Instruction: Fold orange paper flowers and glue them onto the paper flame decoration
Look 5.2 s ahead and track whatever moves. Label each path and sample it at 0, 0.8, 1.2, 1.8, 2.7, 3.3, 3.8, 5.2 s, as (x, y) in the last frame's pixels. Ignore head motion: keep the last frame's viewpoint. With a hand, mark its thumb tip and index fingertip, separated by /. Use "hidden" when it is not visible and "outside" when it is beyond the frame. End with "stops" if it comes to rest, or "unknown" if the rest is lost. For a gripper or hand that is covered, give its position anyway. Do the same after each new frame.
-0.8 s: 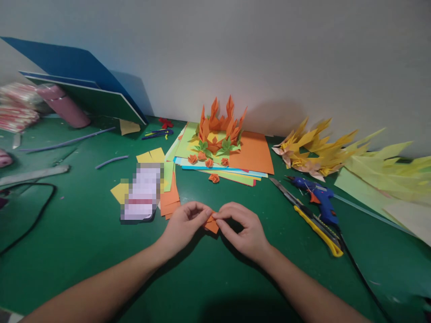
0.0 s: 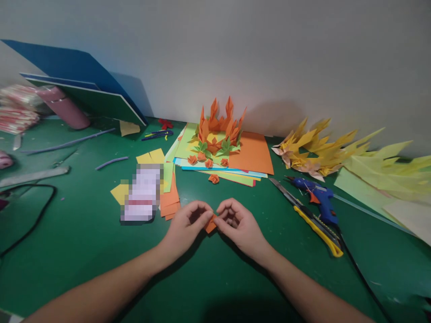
orange folded paper flower: (211, 224) (210, 215) (211, 220) (213, 223) (213, 223) (216, 224) (212, 218) (216, 230)
left hand: (214, 213)/(211, 215) (219, 218)/(210, 216) (218, 216)/(207, 216) (223, 223)/(210, 222) (220, 220)/(213, 220) (220, 218)/(214, 218) (213, 220)/(213, 220) (215, 221)/(218, 225)
right hand: (212, 218)/(219, 215) (216, 216)/(216, 216) (215, 217)/(219, 221) (218, 217)/(217, 220) (221, 221)/(214, 224) (223, 221)/(213, 221) (219, 218)/(219, 223) (217, 225)/(218, 223)

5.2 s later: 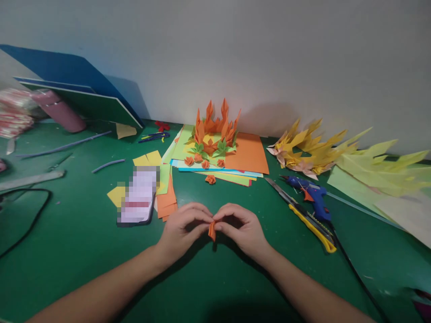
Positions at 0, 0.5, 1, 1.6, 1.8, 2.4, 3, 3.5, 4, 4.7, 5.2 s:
orange folded paper flower: (212, 231) (215, 237) (215, 239) (218, 246) (221, 249) (222, 250) (225, 248) (222, 244) (219, 241) (219, 244) (219, 237)
left hand: (212, 221)/(214, 225) (217, 226)/(213, 233) (214, 230)/(210, 236) (216, 235)/(216, 243) (217, 236)/(219, 245) (217, 238)/(222, 245) (220, 237)/(220, 245) (220, 240)/(222, 240) (217, 235)/(220, 233) (216, 237)/(215, 241) (221, 237)/(216, 236)
right hand: (213, 225)/(214, 224) (217, 230)/(218, 228) (217, 234)/(218, 233) (220, 240)/(220, 237) (224, 243)/(223, 241) (226, 242)/(224, 244) (228, 241)/(227, 250) (229, 238)/(227, 247) (220, 232)/(220, 237) (223, 237)/(220, 241) (224, 233)/(222, 236)

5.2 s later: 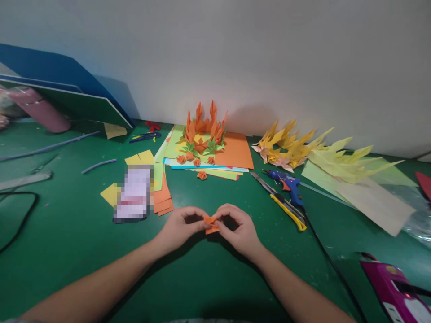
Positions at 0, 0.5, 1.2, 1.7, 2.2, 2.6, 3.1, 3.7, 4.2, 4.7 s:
orange folded paper flower: (211, 225) (210, 224) (209, 215) (211, 219) (209, 216) (206, 214) (206, 216) (211, 206) (208, 210) (206, 210)
left hand: (213, 225)/(209, 225) (213, 224)/(208, 221) (202, 213)/(207, 214) (206, 219)/(212, 216) (211, 213)/(206, 214) (208, 208)/(200, 216) (209, 211)/(201, 214) (210, 215)/(205, 208) (208, 215)/(203, 212) (200, 217)/(198, 213)
right hand: (215, 221)/(214, 224) (211, 221)/(216, 220) (214, 212)/(215, 218) (213, 213)/(216, 218) (214, 213)/(215, 217) (212, 214)/(215, 216) (211, 215)/(215, 220) (217, 208)/(218, 214) (212, 211)/(215, 218) (210, 214)/(212, 215)

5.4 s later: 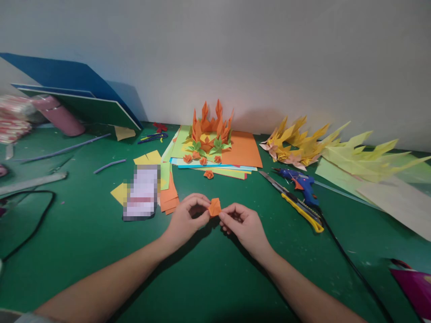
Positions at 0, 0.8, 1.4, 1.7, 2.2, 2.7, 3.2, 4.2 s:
orange folded paper flower: (215, 207) (217, 208) (216, 213) (213, 215) (218, 209) (216, 215) (214, 223) (219, 217)
left hand: (212, 213)/(209, 211) (213, 211)/(216, 206) (213, 212)/(218, 210) (212, 214)/(220, 211) (217, 212)/(214, 207) (217, 211)/(213, 210) (221, 218)/(216, 215) (224, 220)/(216, 214)
right hand: (217, 213)/(222, 219) (218, 215)/(222, 219) (221, 216)/(216, 224) (218, 219)/(212, 223) (223, 214)/(222, 219) (224, 215)/(220, 220) (221, 222)/(217, 226) (226, 217)/(223, 224)

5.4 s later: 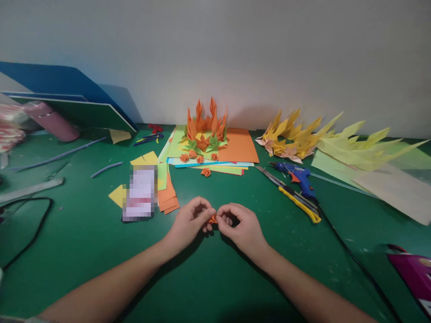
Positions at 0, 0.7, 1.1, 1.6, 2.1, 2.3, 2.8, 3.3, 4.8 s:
orange folded paper flower: (213, 219) (216, 212) (216, 222) (211, 235) (223, 230) (244, 227) stops
bunch of orange paper flowers: (199, 160) (199, 160) (199, 160) (199, 160) (199, 160) (199, 160) (198, 163) (209, 187) (242, 264)
left hand: (219, 208)/(211, 213) (220, 215)/(216, 211) (221, 215)/(215, 225) (220, 223)/(208, 240) (226, 227)/(228, 227) (201, 191)/(212, 185) (190, 162)/(196, 155) (208, 185)/(212, 180) (244, 229)/(248, 220)
right hand: (219, 217)/(218, 223) (222, 214)/(220, 223) (219, 223)/(220, 229) (216, 234)/(218, 241) (227, 180)/(220, 178) (222, 162)/(213, 156) (202, 157)/(196, 156) (208, 175)/(207, 182) (215, 139)/(207, 126)

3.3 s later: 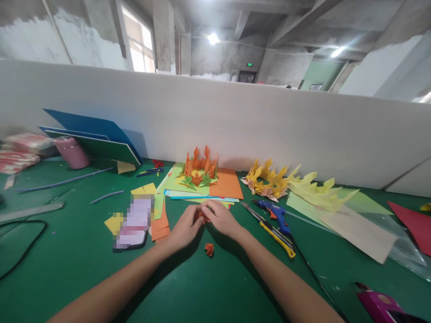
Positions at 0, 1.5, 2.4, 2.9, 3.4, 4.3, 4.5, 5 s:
bunch of orange paper flowers: (202, 218) (223, 282) stops
orange paper flame crown: (200, 170) (200, 174) (213, 202) (194, 197) (198, 203) (202, 208) stops
blue hot glue gun: (275, 212) (275, 212) (275, 212) (277, 210) (267, 221) (248, 235) stops
left hand: (201, 217)/(205, 212) (229, 258)/(235, 252) (204, 215)/(194, 218) (194, 213)/(184, 221) (192, 209)/(197, 216) (200, 218)/(200, 230) (200, 218)/(204, 221) (199, 217)/(199, 231)
right hand: (202, 207)/(201, 214) (210, 177)/(204, 167) (286, 208)/(290, 201) (278, 220)/(281, 220) (264, 232)/(259, 226) (246, 244)/(247, 248) (245, 243)/(249, 253) (247, 242)/(253, 251)

